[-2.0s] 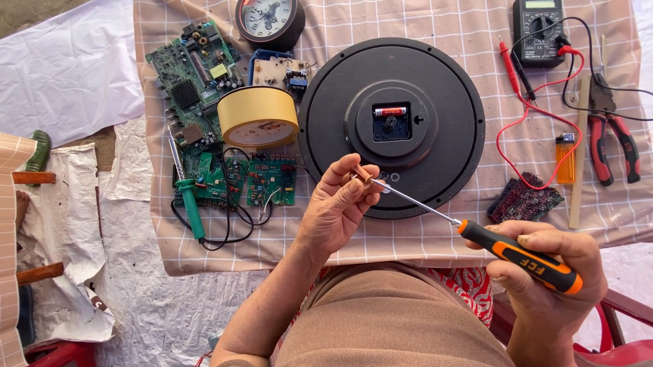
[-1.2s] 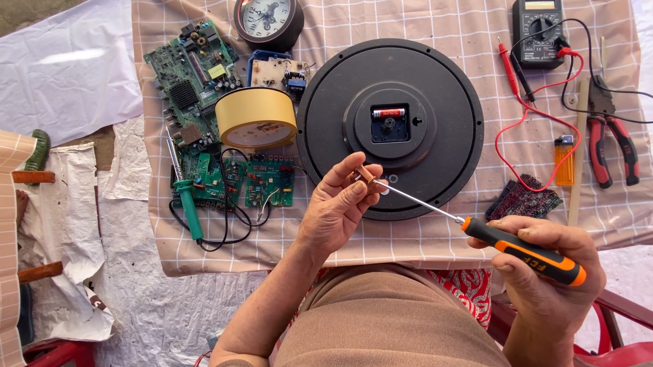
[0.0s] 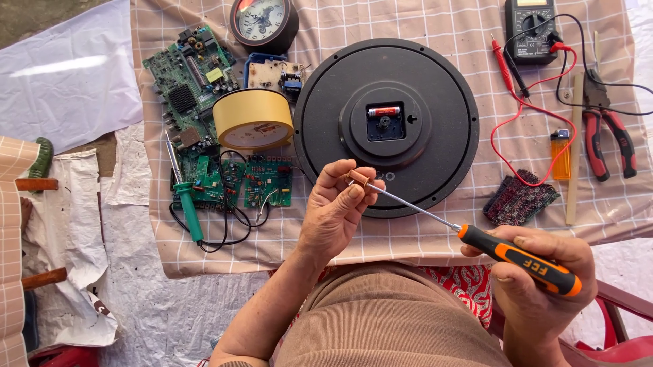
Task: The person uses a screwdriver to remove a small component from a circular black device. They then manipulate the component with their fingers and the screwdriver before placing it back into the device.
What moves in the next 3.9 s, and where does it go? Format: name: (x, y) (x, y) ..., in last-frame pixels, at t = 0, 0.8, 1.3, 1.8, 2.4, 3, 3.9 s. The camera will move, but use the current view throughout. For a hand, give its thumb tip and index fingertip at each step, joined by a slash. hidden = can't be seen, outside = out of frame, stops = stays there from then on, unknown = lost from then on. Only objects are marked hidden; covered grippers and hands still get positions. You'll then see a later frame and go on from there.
orange and black screwdriver: (479, 239) (490, 238) (483, 238) (474, 238) (472, 230) (474, 227) (482, 226)
small copper coil component: (357, 179) (366, 184) (364, 185) (362, 181) (360, 178) (365, 172) (370, 174)
left hand: (357, 191)/(354, 167) (362, 190)/(366, 162) (361, 190)/(367, 165) (360, 190)/(364, 161) (358, 186)/(362, 157) (364, 181)/(369, 153) (367, 185)/(367, 158)
right hand: (501, 273)/(531, 246) (512, 268)/(544, 244) (499, 264)/(533, 241) (482, 265)/(519, 247) (485, 258)/(515, 237) (486, 257)/(517, 236) (497, 254)/(527, 233)

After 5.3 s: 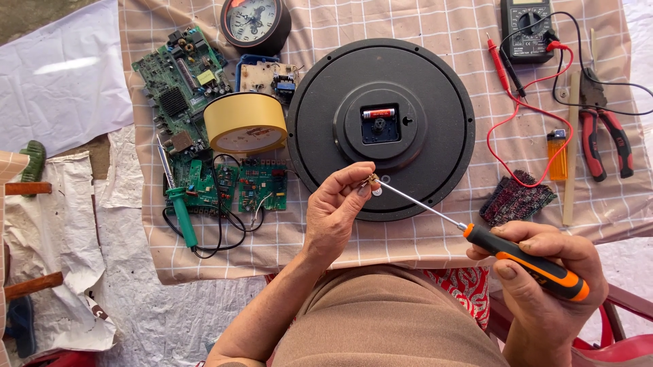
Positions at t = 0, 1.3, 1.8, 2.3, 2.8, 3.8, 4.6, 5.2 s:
orange and black screwdriver: (483, 239) (531, 231) (490, 236) (480, 234) (480, 235) (469, 243) (484, 232) (478, 241)
right hand: (498, 269)/(532, 246) (556, 238)/(561, 212) (492, 254)/(508, 235) (478, 248)/(489, 234) (478, 248)/(491, 234) (460, 259)/(478, 248) (487, 245)/(497, 229) (475, 257)/(491, 243)

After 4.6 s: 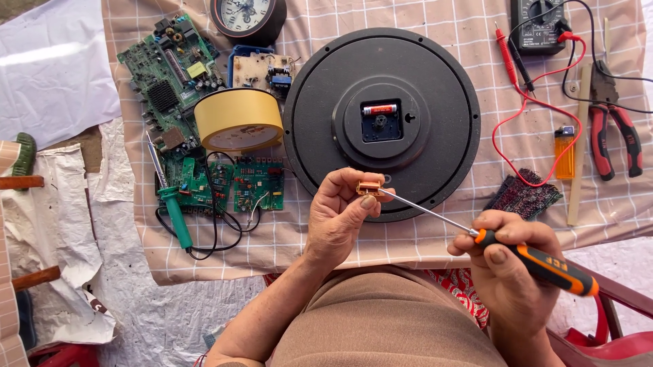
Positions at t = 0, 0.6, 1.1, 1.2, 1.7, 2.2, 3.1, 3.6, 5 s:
orange and black screwdriver: (491, 241) (485, 250) (481, 244) (481, 243) (494, 244) (490, 249) (489, 251) (492, 255) (476, 258)
left hand: (371, 201)/(366, 181) (374, 202)/(369, 183) (376, 204)/(364, 185) (374, 203)/(362, 184) (365, 190)/(366, 165) (368, 196)/(371, 166) (368, 197)/(370, 171) stops
right hand: (493, 254)/(505, 238) (482, 267)/(498, 253) (481, 260)/(495, 246) (482, 259)/(495, 244) (495, 262)/(508, 247) (488, 265)/(501, 250) (487, 267)/(499, 253) (486, 271)/(504, 257) (464, 272)/(483, 265)

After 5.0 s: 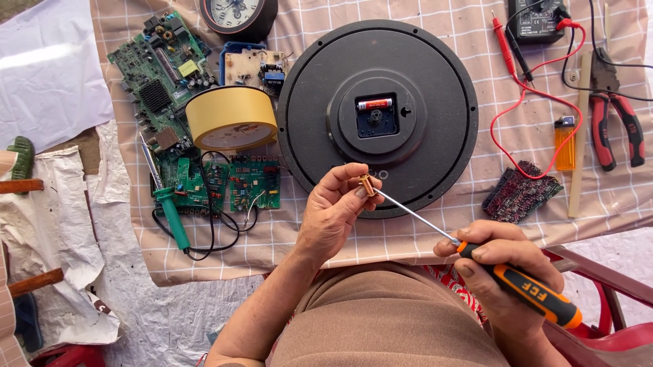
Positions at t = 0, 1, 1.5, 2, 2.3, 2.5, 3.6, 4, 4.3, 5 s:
orange and black screwdriver: (473, 254) (573, 115) (498, 38) (510, 35) (506, 34) stops
small copper coil component: (366, 186) (360, 135) (371, 128) (374, 118) (387, 106) (383, 117) (372, 115) (387, 113) (370, 118) (360, 125)
left hand: (363, 190)/(366, 172) (353, 138)/(359, 123) (363, 129)/(374, 117) (378, 132)/(374, 109) (388, 115)/(393, 98) (388, 123)/(397, 112) (384, 130)/(373, 104) (388, 122)/(390, 102) (371, 127)/(376, 109) (366, 133)/(360, 109)
right hand: (462, 268)/(481, 261) (604, 100)/(593, 108) outside/(496, 29) outside/(502, 26) outside/(500, 26) outside/(500, 24) outside/(499, 23) stops

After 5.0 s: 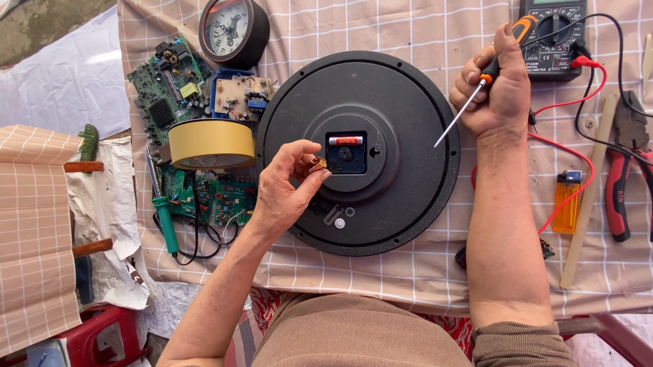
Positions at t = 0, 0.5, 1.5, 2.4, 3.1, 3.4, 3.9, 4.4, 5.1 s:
small copper coil component: (318, 165) (320, 161) (327, 159) (334, 157) (333, 156) (334, 158) (313, 147) (320, 149) (371, 143)
left hand: (325, 173)/(317, 150) (321, 167)/(319, 149) (320, 162)/(324, 151) (326, 160)/(328, 156) (339, 169)/(328, 146) (340, 170)/(328, 151) (310, 154)/(306, 142) (311, 153)/(314, 139) (371, 158)/(367, 131)

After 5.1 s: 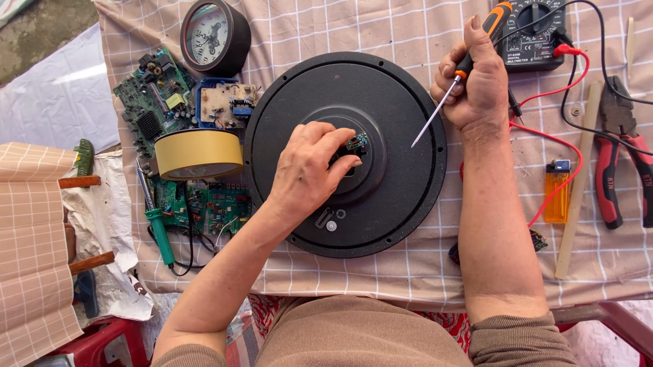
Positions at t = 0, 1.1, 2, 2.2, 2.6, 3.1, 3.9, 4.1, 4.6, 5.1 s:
small copper coil component: (354, 144) (332, 145) (343, 158) (341, 157) (305, 159) (301, 159) (315, 167) stops
left hand: (355, 158)/(350, 132) (317, 138)/(330, 132) (338, 147)/(346, 143) (337, 145)/(344, 144) (298, 149)/(308, 145) (289, 157)/(305, 149) (299, 174)/(302, 159) (306, 174)/(311, 150) (313, 182)/(322, 155) (316, 186)/(318, 159)

